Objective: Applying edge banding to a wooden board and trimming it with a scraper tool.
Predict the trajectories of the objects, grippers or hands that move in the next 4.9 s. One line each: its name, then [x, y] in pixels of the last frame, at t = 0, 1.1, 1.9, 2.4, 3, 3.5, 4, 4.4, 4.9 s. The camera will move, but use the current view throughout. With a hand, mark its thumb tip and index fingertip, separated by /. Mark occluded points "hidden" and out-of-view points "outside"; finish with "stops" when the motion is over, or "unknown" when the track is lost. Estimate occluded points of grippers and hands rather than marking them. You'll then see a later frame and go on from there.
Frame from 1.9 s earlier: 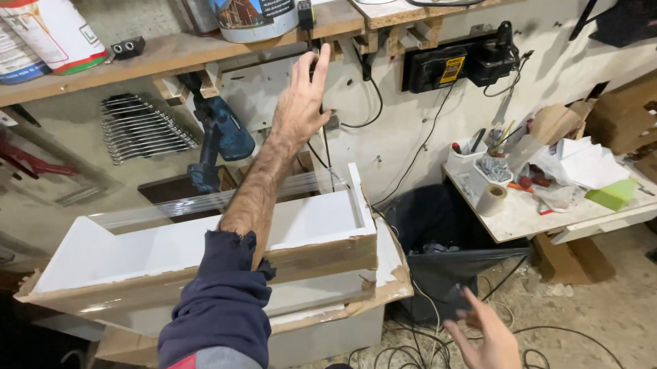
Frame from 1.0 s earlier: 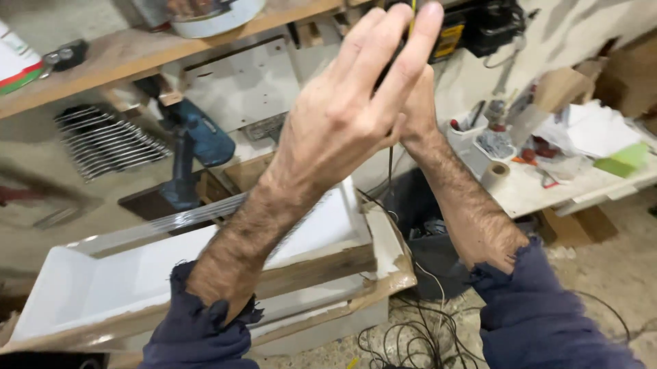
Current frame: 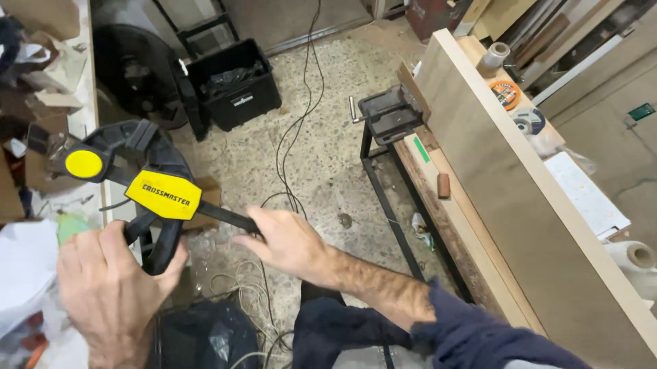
black and yellow bar clamp: [164, 195] [316, 91] [316, 73] [314, 61] [313, 55] [314, 57] [336, 72] [346, 76] [347, 70]
left hand: [176, 240]/[118, 237] [314, 132]/[310, 124] [312, 111]/[309, 120] [308, 100]/[320, 102] [309, 93]/[325, 96] [312, 94]/[326, 95] [338, 111]/[347, 118] [350, 114]/[353, 121] [347, 106]/[353, 113]
right hand: [238, 241]/[257, 227] [357, 110]/[360, 102] [333, 57]/[332, 57] [327, 50]/[332, 44] [326, 41]/[333, 36] [334, 45]/[341, 39] [354, 53]/[353, 49] [363, 56]/[365, 51] [365, 52]/[361, 47]

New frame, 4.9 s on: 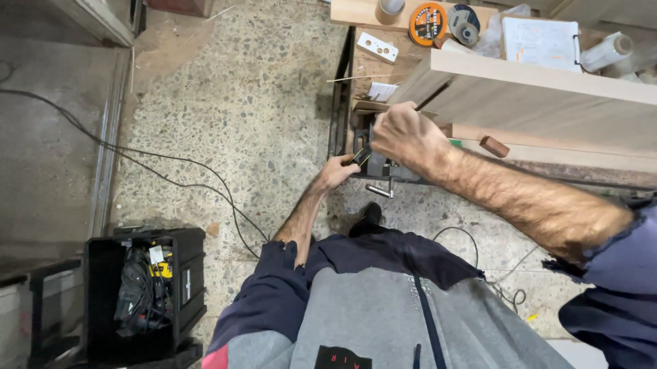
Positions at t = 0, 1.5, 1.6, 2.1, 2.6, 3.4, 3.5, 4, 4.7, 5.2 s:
black and yellow bar clamp: [361, 157] [352, 167] [350, 166] [357, 167] [353, 167] [352, 170] [353, 173] [358, 180] stops
left hand: [356, 169]/[358, 163] [345, 179]/[350, 165] [345, 181]/[352, 165] [360, 181]/[356, 162] [358, 182]/[357, 162] [357, 186]/[354, 164] [360, 188]/[353, 167] [368, 199]/[352, 177] [384, 202]/[361, 178] [378, 199]/[362, 179]
right hand: [400, 131]/[407, 137] [380, 154]/[385, 147] [379, 152]/[384, 145] [379, 155]/[383, 143] [387, 149]/[381, 142] [385, 163]/[387, 152] [376, 167]/[379, 154] [396, 180]/[405, 173] [401, 186]/[403, 180] [410, 189]/[410, 177]

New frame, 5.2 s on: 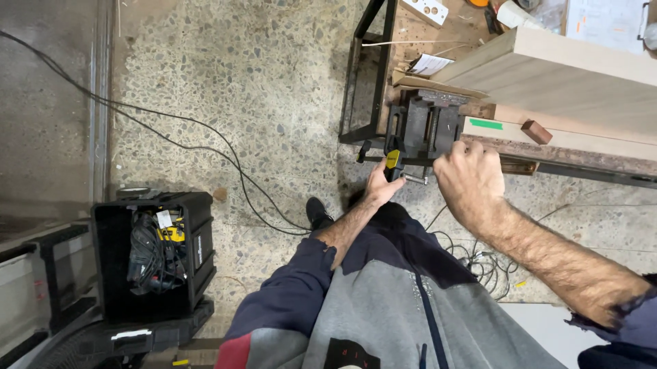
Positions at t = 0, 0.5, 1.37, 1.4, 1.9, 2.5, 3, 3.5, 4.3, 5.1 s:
black and yellow bar clamp: [393, 160] [394, 159] [379, 108] [379, 107] [371, 111] [372, 110] [370, 112] [372, 111] [377, 111] [379, 110]
left hand: [405, 178]/[388, 154] [387, 181]/[388, 157] [360, 126]/[370, 118] [359, 126]/[371, 117] [353, 128]/[367, 118] [357, 127]/[362, 114] [348, 125]/[359, 114] [354, 129]/[350, 120] [360, 132]/[361, 116] [361, 130]/[367, 114]
right hand: [458, 184]/[461, 170] [455, 183]/[456, 179] [429, 124]/[432, 135] [426, 123]/[429, 133] [414, 118]/[421, 123] [409, 114]/[419, 117] [413, 121]/[425, 119] [411, 113]/[421, 115] [415, 117]/[426, 123] [423, 113]/[441, 118]

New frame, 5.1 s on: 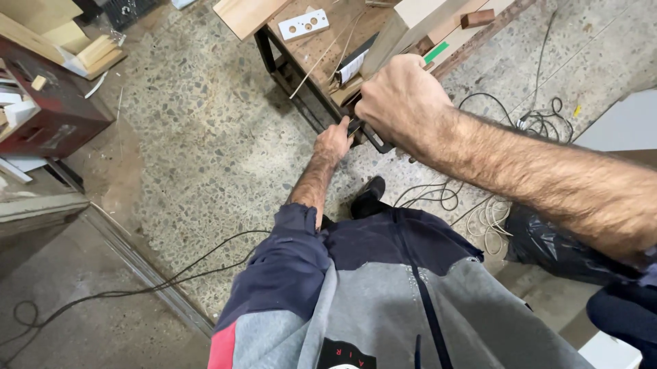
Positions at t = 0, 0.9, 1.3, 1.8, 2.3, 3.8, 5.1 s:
black and yellow bar clamp: [355, 123] [356, 121] [359, 127] [358, 132] [359, 130] [350, 140] [349, 141]
left hand: [353, 138]/[346, 121] [351, 140]/[345, 118] [347, 143]/[347, 121] [341, 143]/[346, 128] [344, 144]/[349, 125] [336, 148]/[338, 130] [338, 146]/[341, 130]
right hand: [394, 113]/[413, 110] [416, 103]/[433, 100] [437, 111]/[464, 110] [443, 107]/[460, 107] [463, 92]/[484, 98] [381, 101]/[401, 82] [401, 97]/[405, 67]

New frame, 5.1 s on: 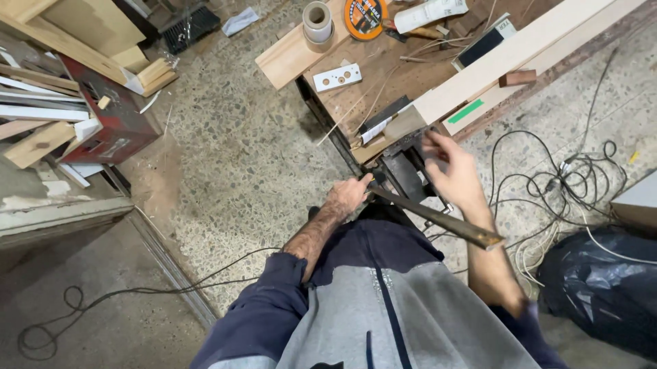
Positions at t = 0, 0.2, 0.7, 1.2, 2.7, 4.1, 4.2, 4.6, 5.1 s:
black and yellow bar clamp: [376, 191] [376, 191] [379, 191] [385, 195] [374, 191] [355, 189] [355, 189] [351, 192] [348, 192]
left hand: [365, 194]/[369, 179] [364, 197]/[368, 178] [362, 196]/[365, 177] [364, 197]/[367, 179] [349, 199]/[345, 188] [343, 205]/[339, 193] [340, 204]/[336, 193] [342, 204]/[334, 197] [338, 208]/[334, 194]
right hand: [427, 165]/[433, 135] [440, 212]/[433, 168] [484, 230]/[454, 225] [490, 238]/[453, 234] [481, 240]/[447, 230] [481, 288]/[471, 284] [475, 296]/[467, 295] [460, 318]/[455, 321] [442, 341]/[444, 344]

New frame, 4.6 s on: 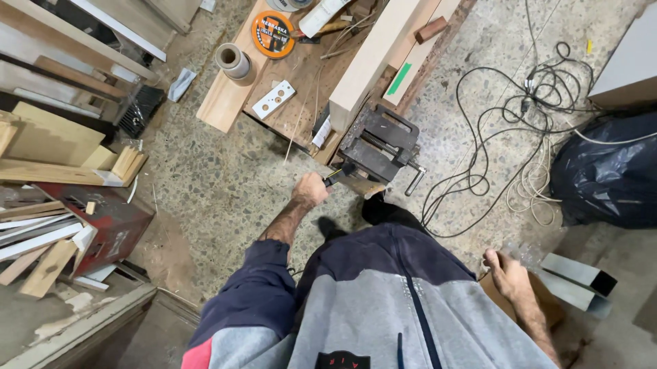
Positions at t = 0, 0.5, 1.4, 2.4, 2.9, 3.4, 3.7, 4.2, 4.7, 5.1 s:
black and yellow bar clamp: [335, 176] [332, 177] [331, 171] [311, 169] hidden hidden hidden hidden hidden hidden
left hand: [331, 190]/[322, 187] [329, 196]/[322, 185] [325, 188]/[320, 182] [308, 178]/[294, 175] unknown
right hand: [489, 252]/[489, 257] [483, 282]/[489, 284] [491, 296]/[498, 299] [529, 208]/[532, 213] [562, 19]/[558, 23] outside outside outside outside outside

